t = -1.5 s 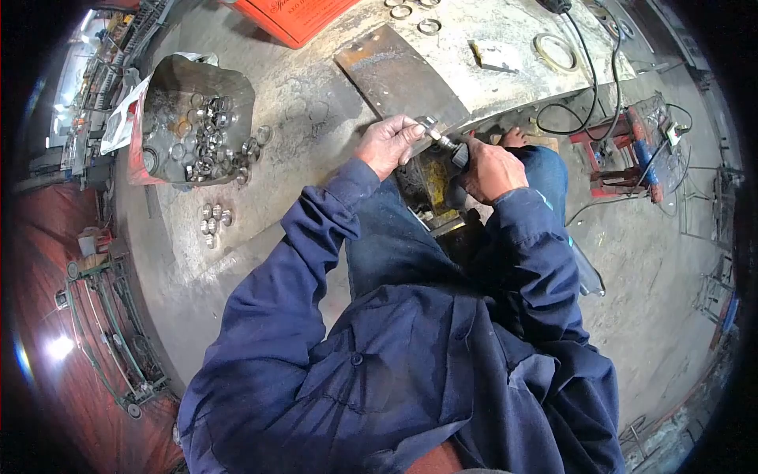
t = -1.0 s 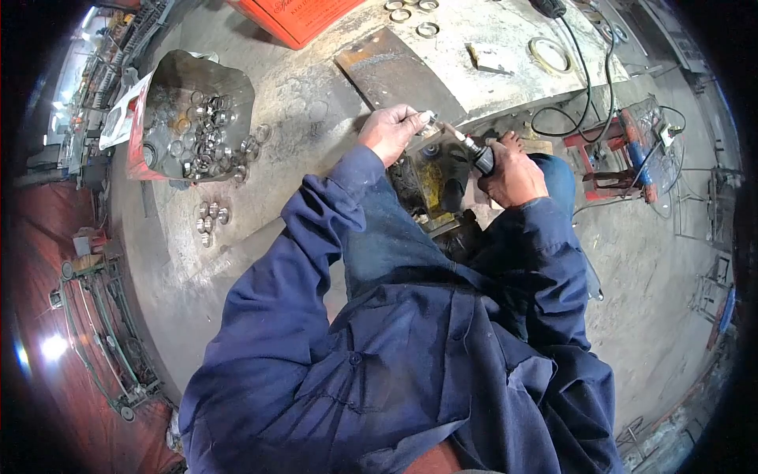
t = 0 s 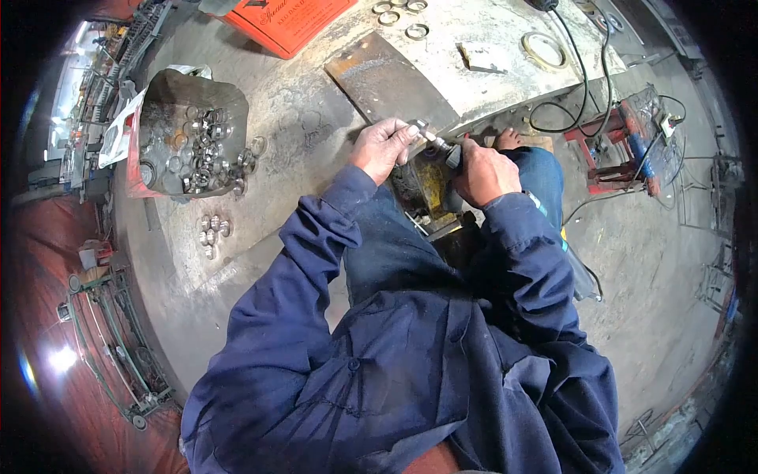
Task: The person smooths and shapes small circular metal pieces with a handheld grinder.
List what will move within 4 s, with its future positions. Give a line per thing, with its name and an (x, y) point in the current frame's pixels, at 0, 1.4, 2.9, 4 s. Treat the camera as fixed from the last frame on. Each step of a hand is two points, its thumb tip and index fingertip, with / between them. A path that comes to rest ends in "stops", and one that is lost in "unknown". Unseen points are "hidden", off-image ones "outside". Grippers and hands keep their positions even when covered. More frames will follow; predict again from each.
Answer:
handheld die grinder: (456, 158) (455, 153) (493, 167) (499, 161)
small shiny metal ring: (417, 130) (417, 129) (413, 131) (216, 237)
left hand: (414, 129)/(414, 141) (414, 125)/(414, 139) (408, 131)/(410, 139) (220, 232)/(215, 234)
right hand: (466, 170)/(471, 158) (465, 170)/(472, 160) (497, 182)/(505, 169) (495, 178)/(506, 159)

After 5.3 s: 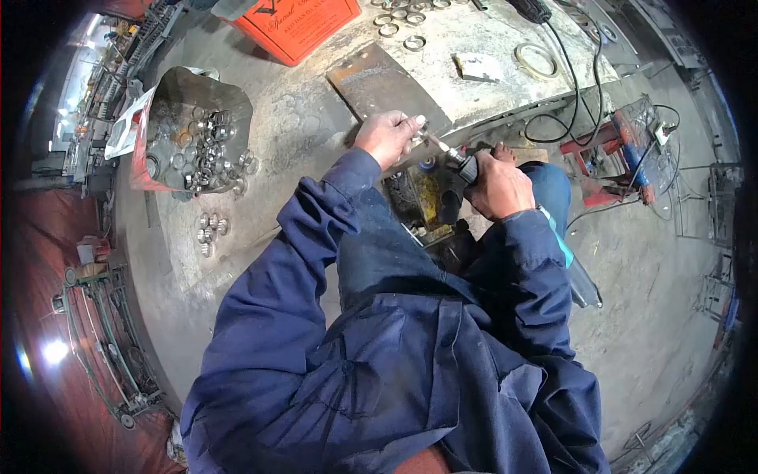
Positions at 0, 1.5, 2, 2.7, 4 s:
handheld die grinder: (469, 168) (448, 166) (448, 164) (470, 166) (496, 166)
left hand: (422, 122)/(412, 139) (415, 128)/(413, 144) (417, 131)/(412, 146) (410, 130)/(402, 142) (405, 122)/(401, 124)
right hand: (477, 188)/(482, 170) (456, 183)/(461, 165) (463, 173)/(464, 167) (479, 184)/(483, 169) (500, 186)/(505, 169)

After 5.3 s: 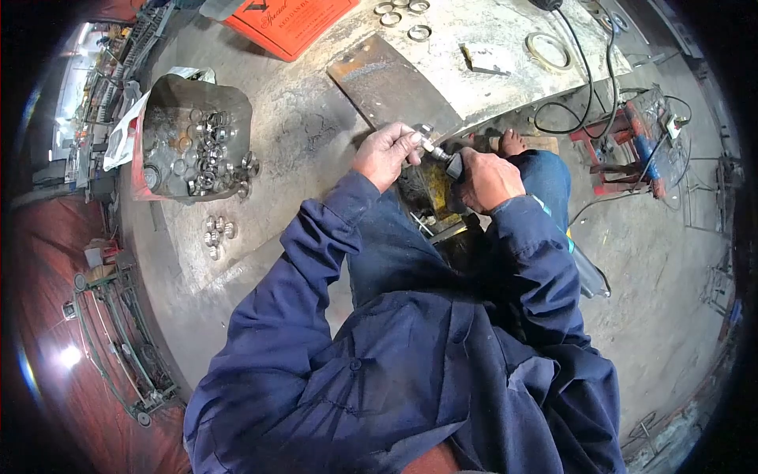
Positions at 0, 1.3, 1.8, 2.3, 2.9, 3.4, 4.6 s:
handheld die grinder: (456, 166) (462, 154) (456, 162) (456, 159) (453, 162) (476, 162) (519, 170)
left hand: (417, 136)/(420, 148) (420, 129)/(416, 139) (419, 131)/(416, 141) (425, 123)/(417, 136) (419, 129)/(415, 142) (416, 119)/(409, 134) (418, 126)/(410, 134)
right hand: (465, 186)/(470, 165) (468, 171)/(475, 157) (463, 182)/(469, 158) (465, 175)/(469, 162) (467, 178)/(470, 162) (481, 183)/(488, 164) (514, 190)/(530, 165)

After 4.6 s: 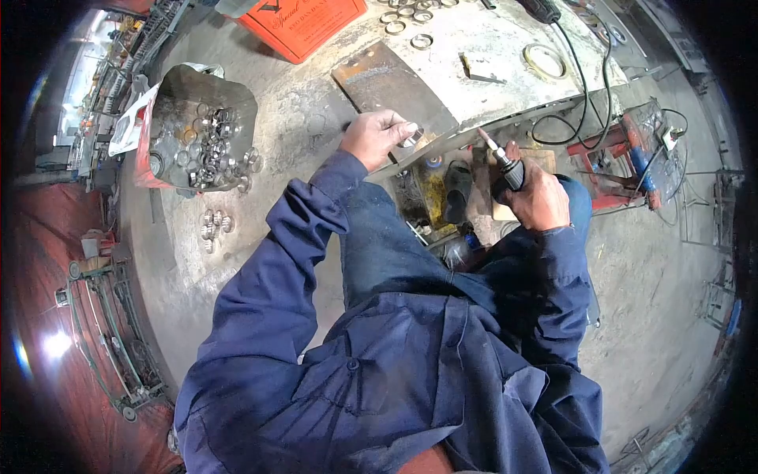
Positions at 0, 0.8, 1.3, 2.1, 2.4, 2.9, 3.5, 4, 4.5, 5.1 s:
handheld die grinder: (513, 173) (512, 173) (510, 172) (505, 172) (497, 175) (481, 176) (461, 164) (450, 165) (446, 168) (471, 167)
small shiny metal ring: (412, 136) (322, 48) hidden hidden hidden hidden hidden hidden hidden hidden
small shiny metal ring: (252, 160) (252, 160) (252, 160) (409, 126) (412, 129) (417, 131) (419, 133) (416, 135) stops
left hand: (415, 127)/(408, 136) (322, 57)/(320, 53) (235, 18)/(229, 9) (406, 125)/(404, 135) (405, 123)/(407, 140) (410, 124)/(412, 137) (418, 126)/(412, 138) (412, 132)/(413, 144) stops
right hand: (507, 192)/(523, 168) (504, 191)/(513, 144) (504, 188)/(515, 169) (500, 193)/(510, 171) (495, 195)/(504, 178) (484, 195)/(491, 174) (465, 181)/(475, 166) (460, 182)/(467, 165) (457, 189)/(464, 169) (476, 187)/(483, 171)

